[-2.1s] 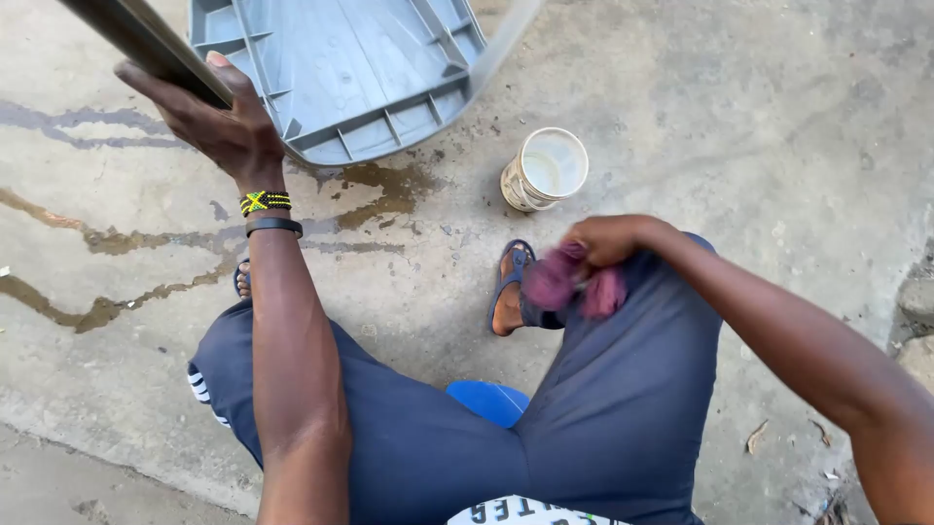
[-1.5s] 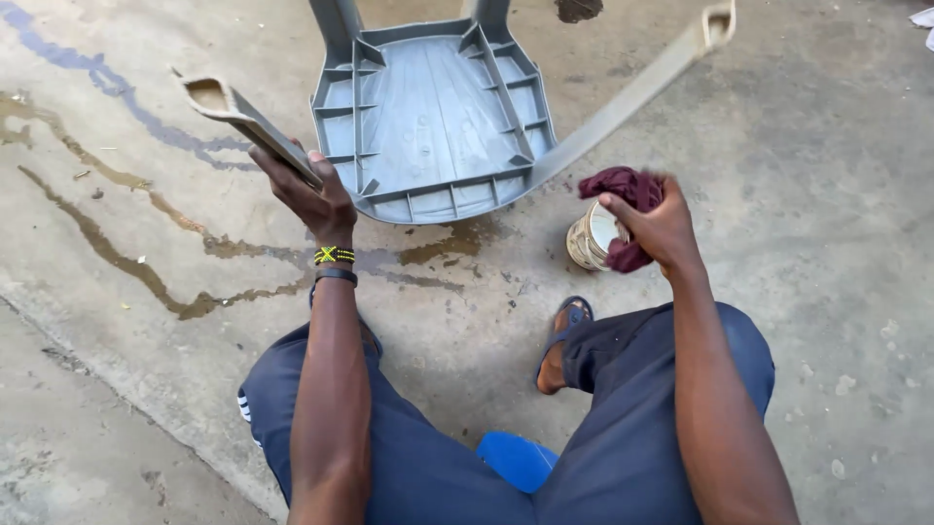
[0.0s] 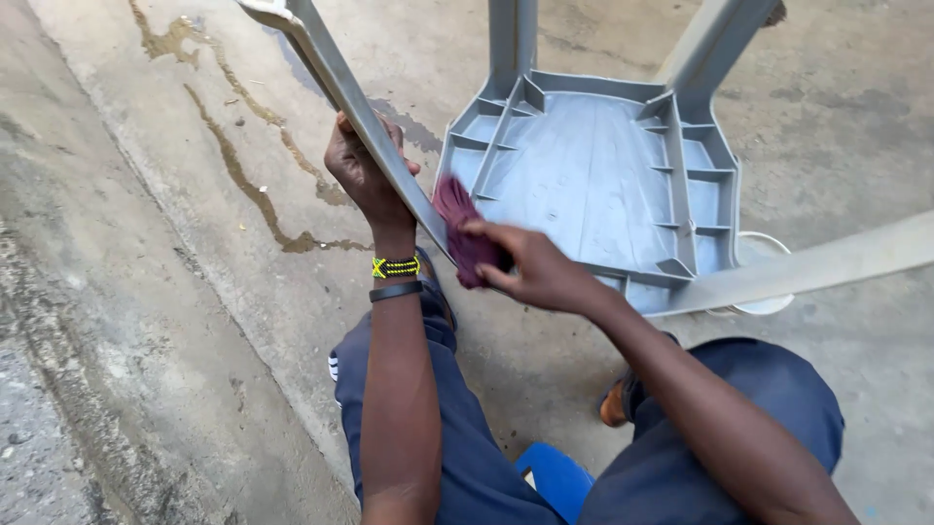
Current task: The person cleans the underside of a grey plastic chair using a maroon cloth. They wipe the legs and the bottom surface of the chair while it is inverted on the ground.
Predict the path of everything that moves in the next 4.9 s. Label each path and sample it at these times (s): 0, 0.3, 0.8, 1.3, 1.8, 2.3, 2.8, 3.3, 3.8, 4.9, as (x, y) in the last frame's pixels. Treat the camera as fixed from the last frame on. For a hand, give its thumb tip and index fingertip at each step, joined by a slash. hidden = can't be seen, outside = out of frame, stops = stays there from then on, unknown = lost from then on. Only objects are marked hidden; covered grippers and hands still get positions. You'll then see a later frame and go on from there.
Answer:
grey plastic chair: (587, 182) (570, 181) (569, 186) (559, 186) (560, 193) (563, 162) (569, 189) (567, 173) (572, 180) (564, 183)
maroon cloth: (467, 233) (464, 241) (477, 252) (484, 256) (462, 244) (535, 226) (466, 263) (530, 221) (458, 274) (472, 279)
left hand: (339, 118)/(384, 137) (334, 116)/(380, 135) (344, 123)/(389, 145) (354, 108)/(394, 142) (364, 112)/(397, 146) (336, 100)/(385, 135) (381, 110)/(405, 120) (349, 111)/(376, 111) (348, 109)/(380, 123) (333, 99)/(370, 123)
right hand: (478, 269)/(463, 223) (486, 304)/(470, 246) (477, 287)/(481, 259) (497, 265)/(477, 207) (473, 259)/(463, 223) (533, 241)/(505, 195) (471, 295)/(460, 226) (522, 232)/(514, 187) (486, 283)/(472, 280) (477, 292)/(486, 280)

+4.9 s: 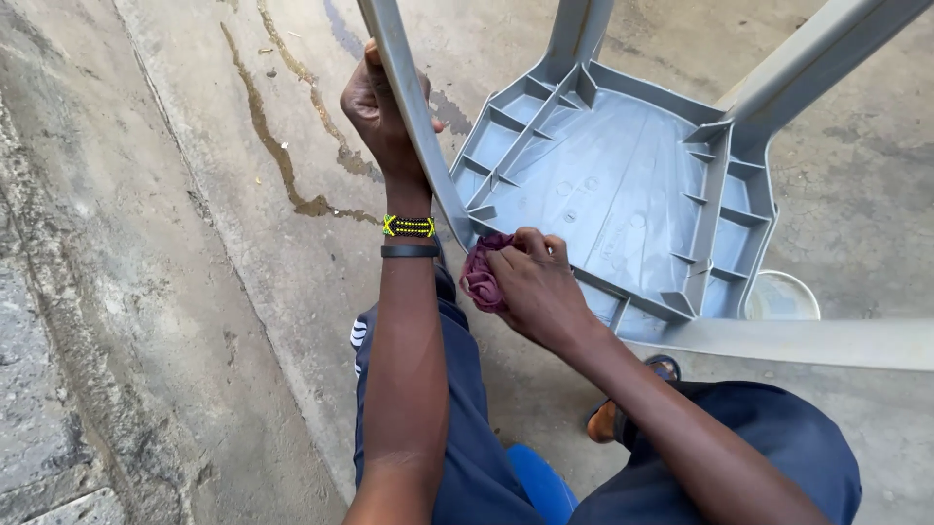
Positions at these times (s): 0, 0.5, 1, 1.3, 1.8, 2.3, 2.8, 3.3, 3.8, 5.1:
grey plastic chair: (607, 190) (611, 194) (622, 186) (623, 179) (639, 188) (629, 184) (650, 137) (661, 133) (669, 149) (677, 146)
maroon cloth: (486, 273) (471, 244) (464, 264) (477, 259) (500, 240) (512, 228) (537, 184) (565, 215) (555, 216) (567, 210)
left hand: (372, 56)/(408, 89) (377, 49)/(403, 100) (385, 63)/(392, 97) (352, 60)/(385, 92) (377, 55)/(415, 93) (364, 44)/(405, 91) (427, 41)/(458, 87) (446, 38)/(475, 85) (475, 33)/(491, 82) (469, 42)/(492, 98)
right hand: (488, 287)/(500, 277) (473, 268)/(463, 234) (474, 281)/(481, 261) (483, 279)/(486, 262) (485, 256)/(504, 250) (538, 248)/(512, 221) (564, 205)/(533, 180) (589, 230)/(592, 236) (580, 226)/(555, 197) (586, 224)/(588, 202)

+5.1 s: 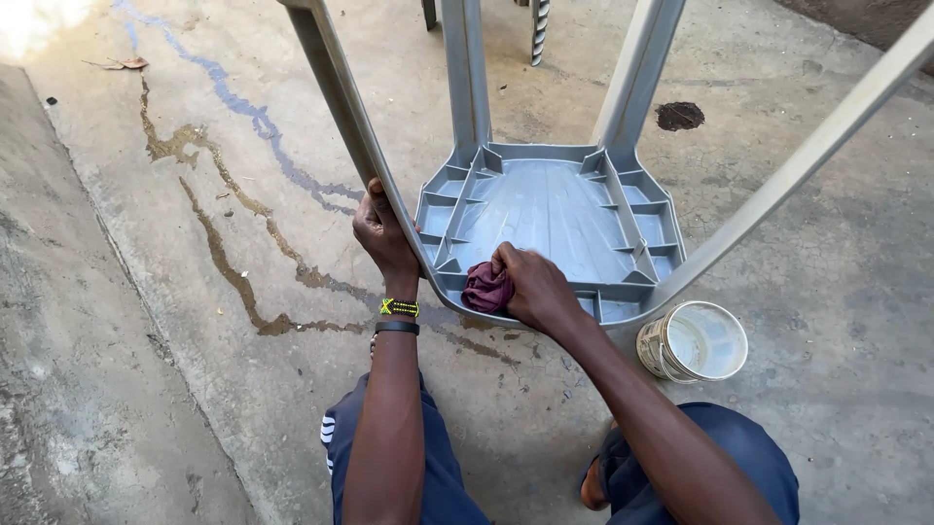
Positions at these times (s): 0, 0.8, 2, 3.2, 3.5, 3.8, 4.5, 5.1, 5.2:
maroon cloth: (486, 287) (487, 286) (509, 290) (516, 299) (503, 302) (517, 294) (532, 277) (509, 298) (513, 303)
left hand: (374, 181)/(401, 215) (375, 178)/(401, 212) (379, 178)/(405, 212) (393, 183)/(411, 219) (385, 185)/(404, 220) (403, 180)/(419, 216) (398, 182)/(415, 218) (408, 181)/(421, 216) (410, 180)/(421, 217)
right hand: (504, 296)/(500, 277) (488, 314)/(474, 256) (506, 303)/(505, 272) (520, 314)/(511, 305) (503, 322)/(487, 266) (508, 307)/(504, 273) (527, 290)/(523, 274) (500, 315)/(504, 298) (506, 326)/(505, 286)

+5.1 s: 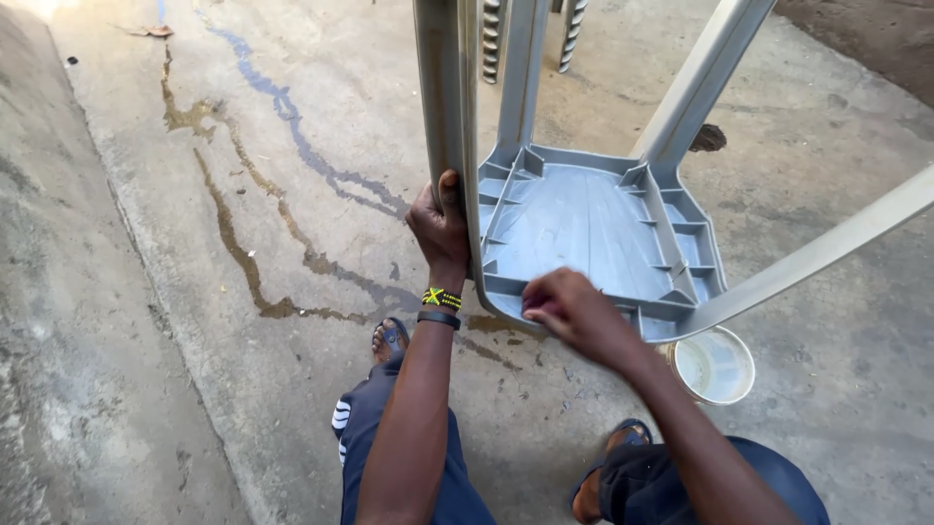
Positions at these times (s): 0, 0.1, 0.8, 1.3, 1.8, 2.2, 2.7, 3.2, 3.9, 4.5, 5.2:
grey plastic chair: (587, 233) (588, 235) (586, 236) (574, 243) (588, 246) (583, 243) (584, 237) (585, 229) (578, 223) (605, 242) (596, 240)
maroon cloth: (534, 302) (540, 307) (545, 321) (604, 274) (561, 296) (576, 333) (612, 321) (612, 299) (671, 259) (619, 313) (603, 315)
left hand: (448, 173)/(454, 211) (449, 172)/(454, 211) (448, 172)/(447, 212) (428, 179)/(437, 216) (451, 177)/(452, 215) (454, 173)/(453, 213) (443, 175)/(449, 213) (456, 176)/(459, 214) (440, 178)/(449, 215) (484, 177)/(478, 221) (463, 168)/(461, 213)
right hand: (524, 319)/(529, 302) (530, 330)/(532, 289) (542, 352)/(542, 314) (600, 271)/(605, 247) (565, 315)/(546, 290) (580, 338)/(556, 337) (608, 346)/(601, 302) (615, 303)/(624, 306) (666, 252)/(675, 233) (639, 318)/(618, 271) (592, 357)/(596, 340)

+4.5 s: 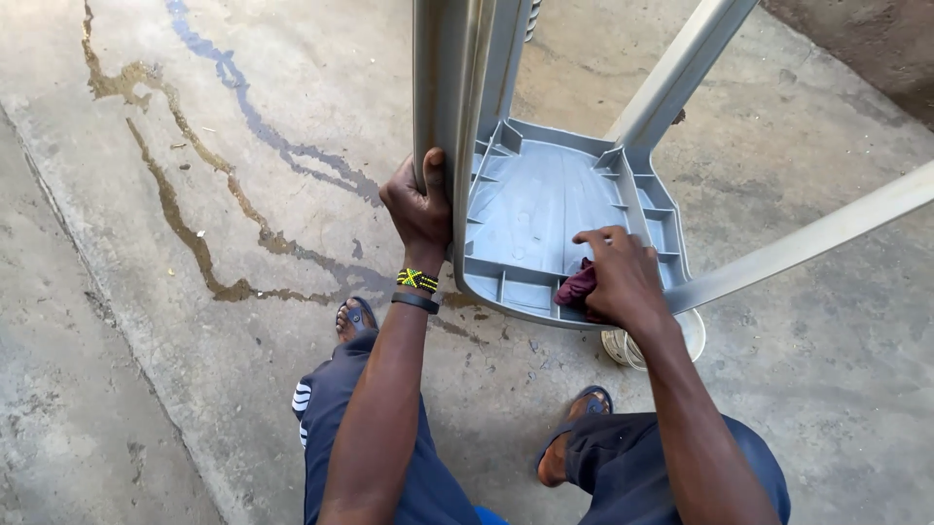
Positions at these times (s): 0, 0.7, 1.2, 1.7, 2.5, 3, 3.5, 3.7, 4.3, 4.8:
grey plastic chair: (562, 214) (553, 212) (543, 211) (542, 205) (545, 209) (554, 212) (547, 201) (560, 202) stops
maroon cloth: (578, 286) (563, 288) (575, 292) (548, 297) (548, 295) (740, 256) (608, 290) (618, 284) (828, 242) (620, 297)
left hand: (436, 147)/(433, 195) (414, 137)/(416, 186) (396, 138)/(411, 182) (385, 139)/(403, 184) (378, 144)/(399, 187) (401, 150)/(403, 190) (393, 139)/(415, 183) (409, 137)/(428, 181) (409, 145)/(414, 188) (413, 143)/(429, 184)
right hand: (597, 290)/(577, 244) (553, 330)/(556, 313) (544, 296)/(557, 299) (562, 339)/(554, 309) (550, 317)/(565, 304) (788, 243)/(801, 220) (613, 335)/(611, 293) (610, 315)/(620, 297) (879, 226)/(911, 199) (621, 337)/(627, 316)

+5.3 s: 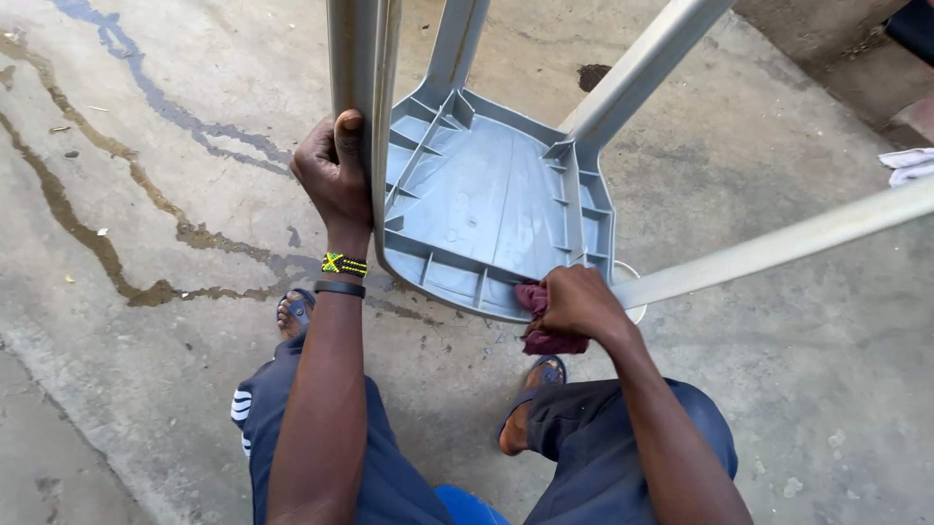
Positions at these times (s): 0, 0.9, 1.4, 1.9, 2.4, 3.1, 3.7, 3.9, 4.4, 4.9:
grey plastic chair: (493, 200) (488, 196) (473, 191) (482, 203) (489, 203) (496, 196) (470, 217) (480, 219) (469, 219) (483, 200)
maroon cloth: (544, 318) (558, 269) (518, 218) (478, 232) (612, 195) (572, 192) (603, 203) (575, 226) (549, 196) (574, 157)
left hand: (347, 109)/(356, 161) (367, 113)/(373, 163) (333, 110)/(346, 165) (342, 123)/(348, 170) (348, 126)/(349, 168) (390, 114)/(386, 162) (419, 123)/(396, 165) (425, 126)/(400, 167) (380, 140)/(372, 181) (369, 135)/(369, 178)
right hand: (546, 324)/(555, 317) (574, 286)/(557, 264) (541, 214)/(566, 165) (476, 266)/(478, 240) (639, 173)/(651, 133) (566, 204)/(577, 175) (570, 180)/(580, 173) (574, 234)/(578, 229) (539, 207)/(557, 178) (556, 180)/(553, 160)

